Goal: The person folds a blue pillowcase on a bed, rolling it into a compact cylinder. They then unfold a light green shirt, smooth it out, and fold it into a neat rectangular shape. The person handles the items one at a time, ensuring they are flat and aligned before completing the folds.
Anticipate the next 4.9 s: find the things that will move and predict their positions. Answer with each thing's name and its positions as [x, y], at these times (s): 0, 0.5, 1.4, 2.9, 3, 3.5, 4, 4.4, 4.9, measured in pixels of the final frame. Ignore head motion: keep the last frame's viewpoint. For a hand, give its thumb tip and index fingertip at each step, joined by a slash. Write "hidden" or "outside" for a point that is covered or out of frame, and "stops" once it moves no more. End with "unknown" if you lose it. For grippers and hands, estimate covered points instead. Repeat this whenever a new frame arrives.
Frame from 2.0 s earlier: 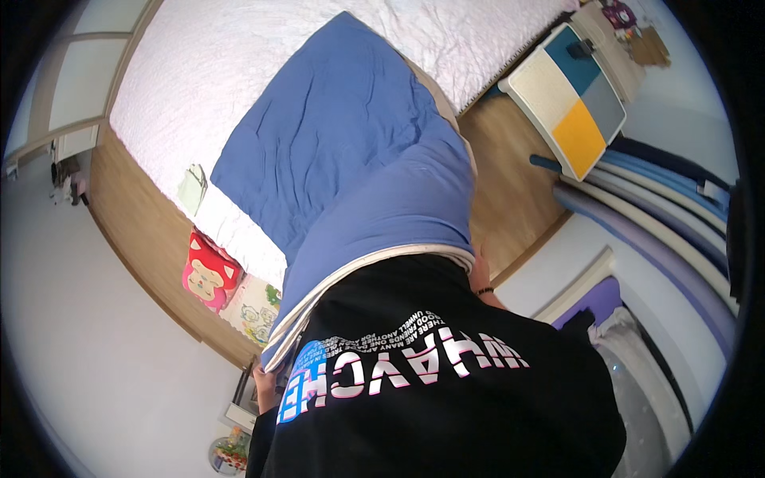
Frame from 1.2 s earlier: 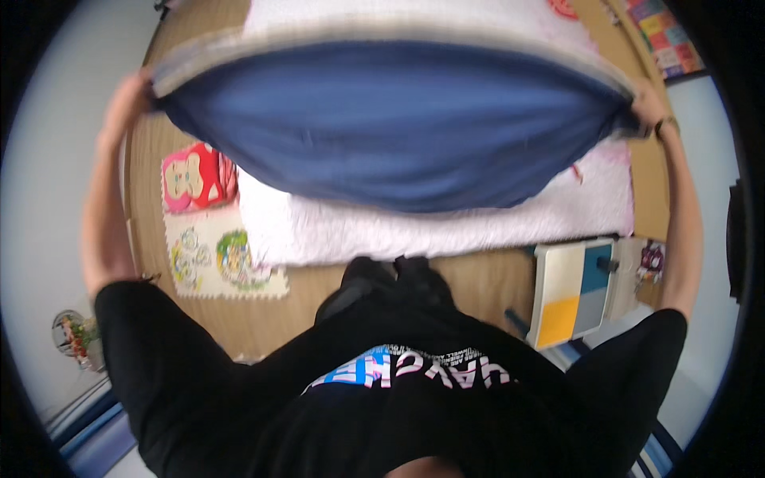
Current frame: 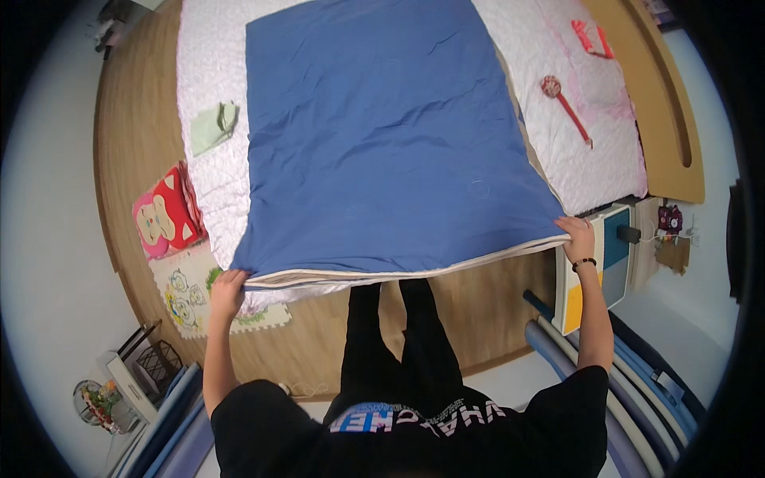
blue quilt with beige trim: [382, 149] [382, 120] [382, 113] [387, 105] [376, 96] [375, 116] [374, 132] [388, 130] [382, 117]
left hand: [237, 286]/[244, 276] [220, 203]/[216, 191] [331, 148]/[323, 128] [265, 52]/[272, 33] [249, 41]/[261, 25] [239, 97]/[244, 88] [252, 124]/[261, 110] [249, 178]/[235, 180] [249, 183]/[235, 180]
right hand: [568, 238]/[556, 222] [556, 136]/[564, 123] [459, 115]/[454, 101] [453, 7]/outside [456, 0]/outside [508, 64]/[500, 49] [514, 70]/[502, 54] [566, 118]/[570, 116] [525, 136]/[528, 133]

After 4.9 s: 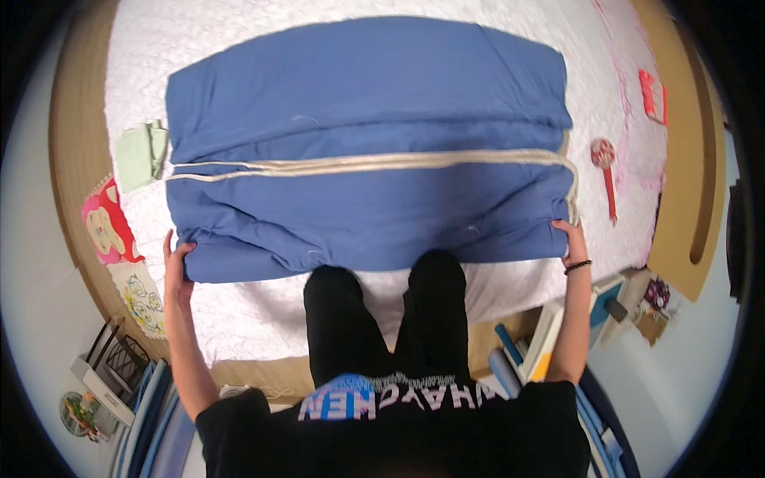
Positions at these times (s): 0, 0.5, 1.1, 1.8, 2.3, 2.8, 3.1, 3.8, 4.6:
blue quilt with beige trim: [373, 146] [360, 100] [375, 88] [281, 196] [182, 262] [256, 257] [256, 266] [250, 272] [263, 269]
light green shirt: [141, 155] [141, 155] [141, 155] [141, 155] [148, 147] [155, 140] [150, 151] [165, 116] [123, 70]
left hand: [190, 243]/[175, 228] [107, 109]/[118, 102] [186, 95]/[191, 108] [199, 365]/[183, 349] [259, 413]/[265, 401] [283, 435]/[300, 424] [284, 446]/[302, 436] stops
right hand: [554, 220]/[555, 209] [624, 88]/[611, 83] [573, 74]/[580, 90] [573, 55]/[555, 17] [89, 218]/[111, 197] [140, 133]/[165, 112] [143, 141]/[149, 131] [144, 102]/[152, 92] [143, 160]/[156, 133]

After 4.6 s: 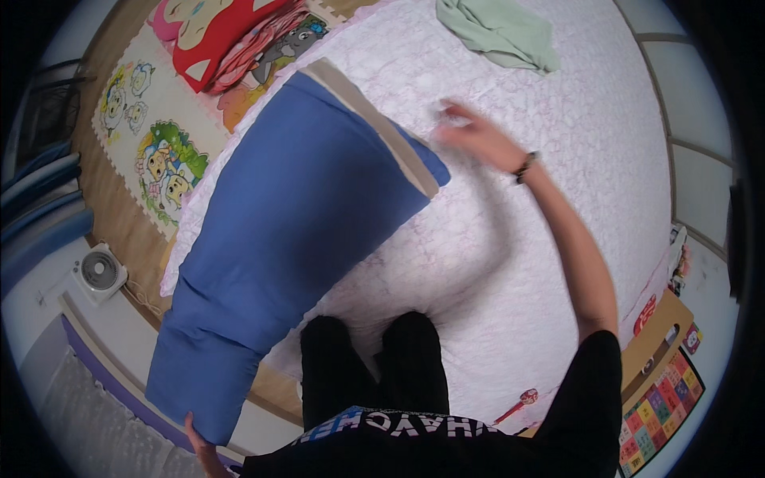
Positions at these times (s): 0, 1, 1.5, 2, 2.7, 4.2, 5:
blue quilt with beige trim: [277, 239] [271, 199] [309, 152] [341, 123] [346, 121] [324, 194] [324, 194]
light green shirt: [500, 30] [500, 30] [500, 30] [500, 30] [500, 30] [479, 28] [520, 323]
left hand: [186, 413]/[194, 405] [192, 303]/[167, 312] [362, 121]/[351, 89] [348, 135]/[340, 107] [350, 138]/[342, 112] [347, 121]/[333, 94] [398, 189]/[405, 171]
right hand: [435, 134]/[442, 108] [367, 101]/[358, 60] [431, 64]/[438, 39] outside outside [514, 62]/[516, 45] [492, 325]/[504, 314]

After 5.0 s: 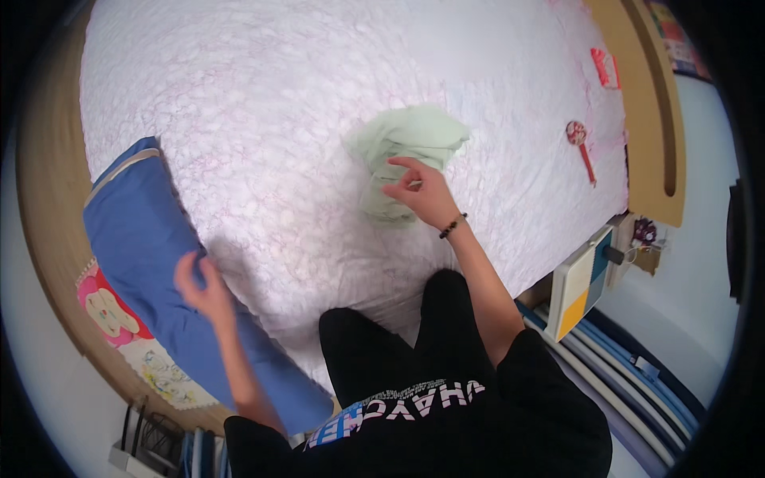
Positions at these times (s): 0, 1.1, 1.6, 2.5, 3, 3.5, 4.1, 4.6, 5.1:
light green shirt: [404, 149] [416, 129] [347, 7] [405, 197] [407, 183] outside [324, 131] [321, 139] [322, 140]
left hand: [207, 260]/[192, 254] [307, 114]/[312, 94] unknown
right hand: [383, 192]/[389, 164] [476, 100]/[467, 78] [551, 13]/outside [456, 197]/[461, 193] [466, 167]/[471, 159] [576, 4]/outside [445, 139]/[449, 132] [447, 95]/[451, 98] [444, 157]/[443, 147]

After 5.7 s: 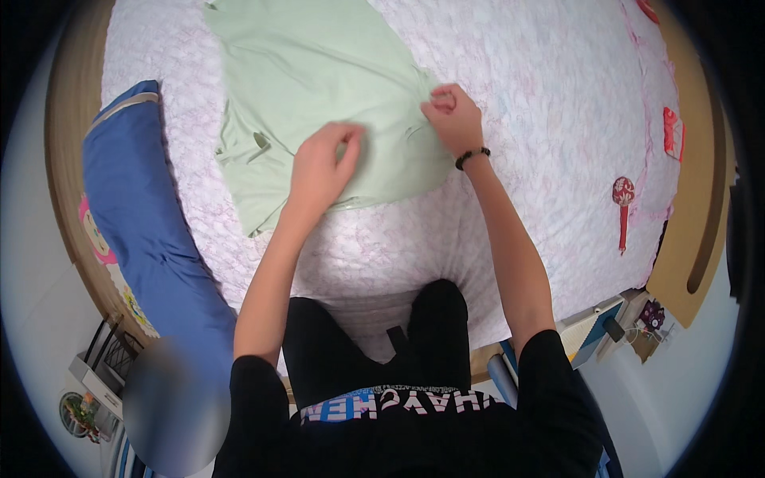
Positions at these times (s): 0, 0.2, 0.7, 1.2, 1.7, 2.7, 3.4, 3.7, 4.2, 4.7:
light green shirt: [329, 102] [325, 114] [325, 110] [302, 111] [292, 135] [302, 133] [277, 138] [258, 156] [264, 164] [241, 180]
left hand: [355, 139]/[358, 130] [401, 86]/[387, 79] [330, 157]/[323, 147] [268, 223]/[262, 210] [222, 253]/[212, 246] [223, 171]/[205, 153] [213, 241]/[208, 238] [206, 252]/[210, 247] [205, 221]/[196, 214] [202, 248]/[196, 252]
right hand: [430, 101]/[438, 87] [447, 104]/[444, 91] [438, 186]/[436, 185] [260, 145]/[253, 132] [176, 254]/[167, 240] [330, 126]/[326, 97] [199, 205]/[193, 193] [193, 192]/[191, 192] [196, 182]/[188, 188] [175, 182]/[171, 181]

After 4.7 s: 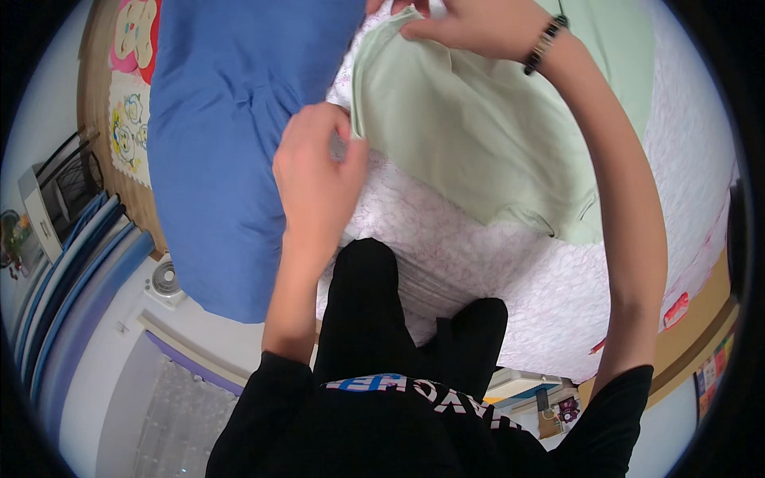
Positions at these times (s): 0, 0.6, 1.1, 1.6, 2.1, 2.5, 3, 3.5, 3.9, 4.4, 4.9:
light green shirt: [514, 119] [536, 136] [530, 146] [525, 141] [513, 154] [516, 162] [511, 144] [557, 99] [562, 50] [582, 67] [580, 75]
left hand: [358, 132]/[344, 130] [400, 143]/[389, 146] [421, 168]/[398, 151] [444, 225]/[460, 215] [393, 168]/[382, 136] [396, 180]/[399, 168] [370, 187]/[397, 178] [430, 62]/[429, 61] outside [568, 1]/outside [628, 25]/[636, 17]
right hand: [420, 23]/[406, 14] [583, 227]/[582, 228] [577, 246]/[589, 247] [547, 248]/[549, 241] [571, 252]/[569, 249] [566, 266]/[571, 257] [559, 264]/[563, 252] [629, 207]/[629, 196] [677, 110]/[679, 111] [654, 137]/[654, 135] [620, 177]/[624, 174]

